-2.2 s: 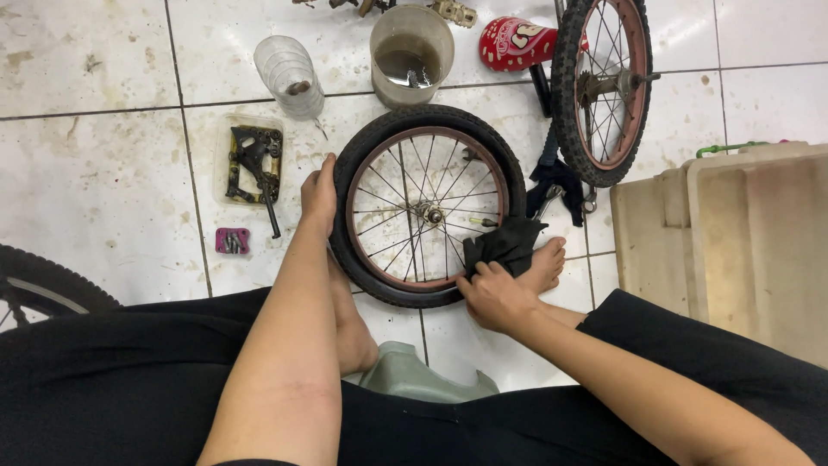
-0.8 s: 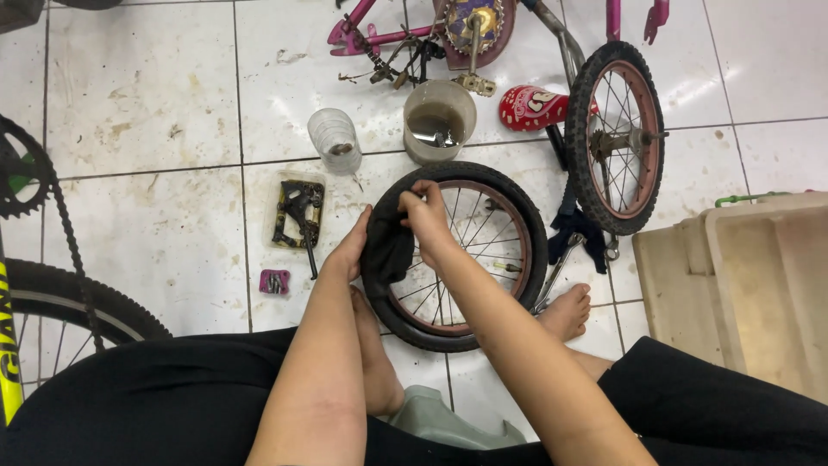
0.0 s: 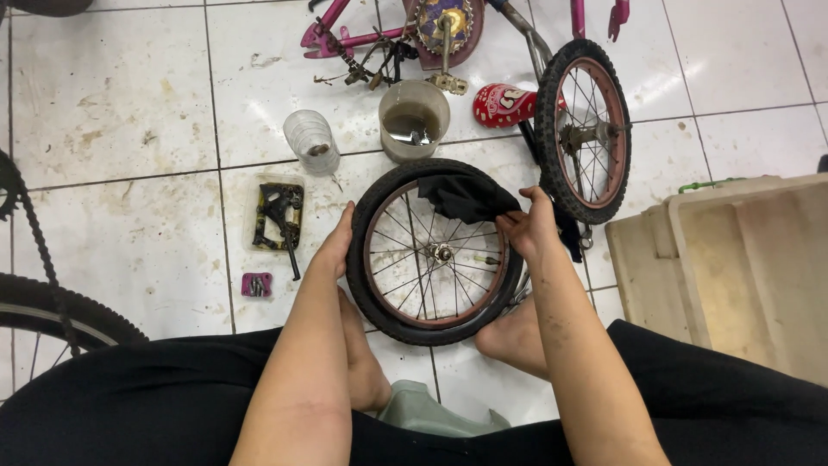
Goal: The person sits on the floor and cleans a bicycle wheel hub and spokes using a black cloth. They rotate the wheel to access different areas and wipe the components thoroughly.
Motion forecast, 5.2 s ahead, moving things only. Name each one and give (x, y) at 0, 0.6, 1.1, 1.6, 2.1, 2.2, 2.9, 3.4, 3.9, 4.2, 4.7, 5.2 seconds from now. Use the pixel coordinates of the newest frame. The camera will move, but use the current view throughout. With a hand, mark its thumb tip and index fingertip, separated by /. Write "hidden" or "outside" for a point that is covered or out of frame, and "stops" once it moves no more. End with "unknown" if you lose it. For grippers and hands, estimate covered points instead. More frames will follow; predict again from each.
small bicycle wheel with black tire and pink rim: (436, 252) (449, 270) (443, 272) (473, 275) (474, 281) (475, 287) (483, 263) (461, 261) (437, 269) (420, 268) (427, 267) (427, 261)
black cleaning cloth: (468, 199) (538, 262) (467, 277) (491, 322) (466, 305) (476, 307) (532, 222) (504, 150) (544, 175) (556, 182) (463, 199) (416, 214)
left hand: (351, 200)/(359, 219) (401, 240)/(379, 243) (391, 242)/(373, 247) (425, 234)/(401, 224) (427, 206)/(379, 213) (430, 202)/(375, 173) (463, 219)/(439, 212) (454, 211)/(426, 208) (387, 224)/(366, 214) (352, 205)/(342, 217) (360, 205)/(350, 220) (352, 195)/(351, 211)
right hand: (521, 186)/(534, 198) (592, 227)/(578, 249) (450, 271)/(453, 266) (401, 359)/(435, 325) (440, 341)/(455, 311) (452, 341)/(462, 311) (526, 195)/(504, 184) (513, 163)/(488, 140) (592, 151)/(579, 106) (605, 168)/(603, 122) (481, 207)/(471, 175) (375, 238)/(381, 199)

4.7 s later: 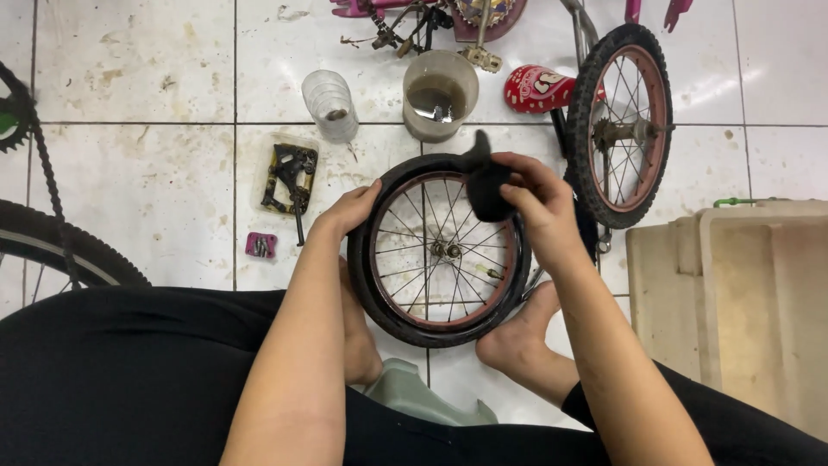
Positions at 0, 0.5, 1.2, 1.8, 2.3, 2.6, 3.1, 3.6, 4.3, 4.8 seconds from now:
small bicycle wheel with black tire and pink rim: (440, 250) (440, 244) (439, 239) (439, 234) (422, 223) (414, 226) (437, 240) stops
black cleaning cloth: (488, 184) (436, 193) (396, 245) (392, 270) (388, 262) (383, 276) (388, 221) (385, 225) (402, 291) (394, 181)
left hand: (379, 177)/(367, 191) (372, 165)/(370, 181) (368, 162)/(367, 188) (392, 188)/(378, 187) (380, 168)/(368, 165) (372, 147)/(364, 160) (373, 165)/(368, 179) (375, 163)/(374, 178) (379, 159)/(373, 178) (384, 159)/(374, 175)
right hand: (506, 195)/(500, 158) (390, 213)/(401, 173) (386, 331)/(370, 306) (365, 338)/(361, 338) (377, 338)/(374, 335) (379, 327)/(375, 330) (395, 197)/(387, 188) (357, 268)/(363, 225) (421, 289)/(447, 300) (393, 189)/(391, 167)

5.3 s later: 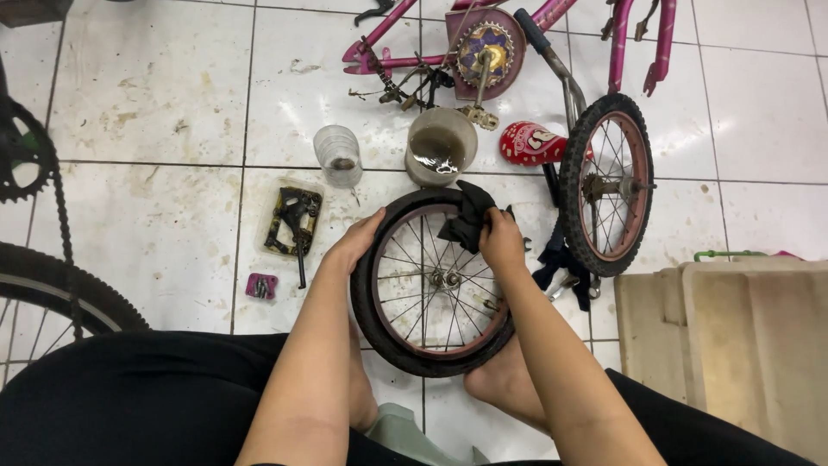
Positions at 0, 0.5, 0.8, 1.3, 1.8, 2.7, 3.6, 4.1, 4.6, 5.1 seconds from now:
black cleaning cloth: (467, 216) (496, 251) (489, 297) (396, 348) (362, 282) (478, 310) (431, 215) (503, 251) (498, 314) (376, 294)
left hand: (382, 206)/(377, 218) (382, 207)/(374, 221) (380, 207)/(373, 221) (380, 203)/(372, 218) (376, 202)/(369, 217) (365, 210)/(356, 225) (384, 200)/(373, 220) (383, 203)/(378, 223) stops
right hand: (488, 227)/(487, 218) (507, 274)/(510, 249) (502, 315)/(506, 296) (426, 356)/(435, 351) (372, 318)/(374, 311) (497, 309)/(493, 298) (451, 229)/(442, 215) (515, 274)/(510, 259) (472, 338)/(527, 312) (365, 301)/(375, 298)

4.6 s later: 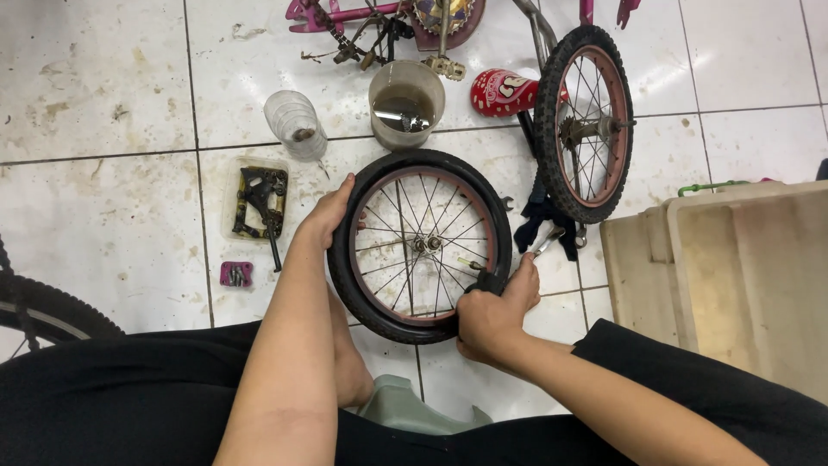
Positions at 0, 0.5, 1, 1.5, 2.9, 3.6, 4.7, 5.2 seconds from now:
black cleaning cloth: (486, 283) (358, 276) (362, 239) (389, 308) (430, 187) (491, 241) (451, 337) (373, 296)
right hand: (462, 309)/(515, 279) (348, 284)/(358, 280) (359, 259)/(352, 241) (387, 324)/(380, 324) (444, 189)/(431, 180) (502, 241)/(493, 229) (459, 340)/(458, 329) (372, 279)/(367, 260)

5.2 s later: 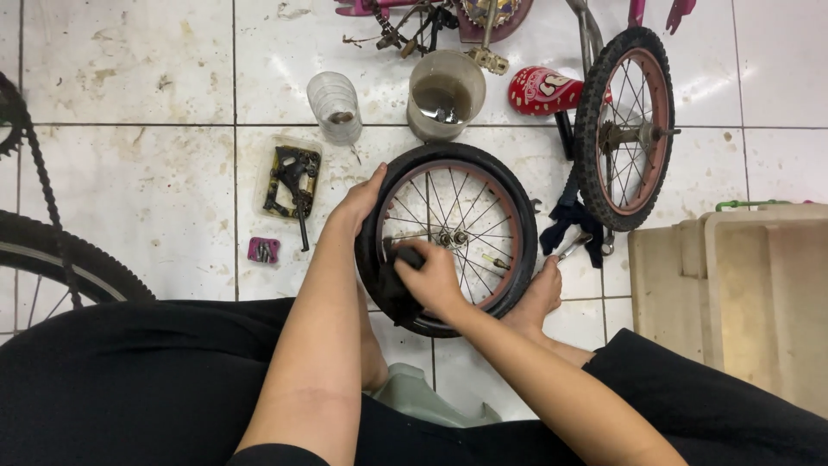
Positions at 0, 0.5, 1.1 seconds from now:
black cleaning cloth: (399, 282) (384, 214) (416, 308)
right hand: (399, 265)/(395, 246) (388, 237)/(378, 216) (427, 329)/(422, 328)

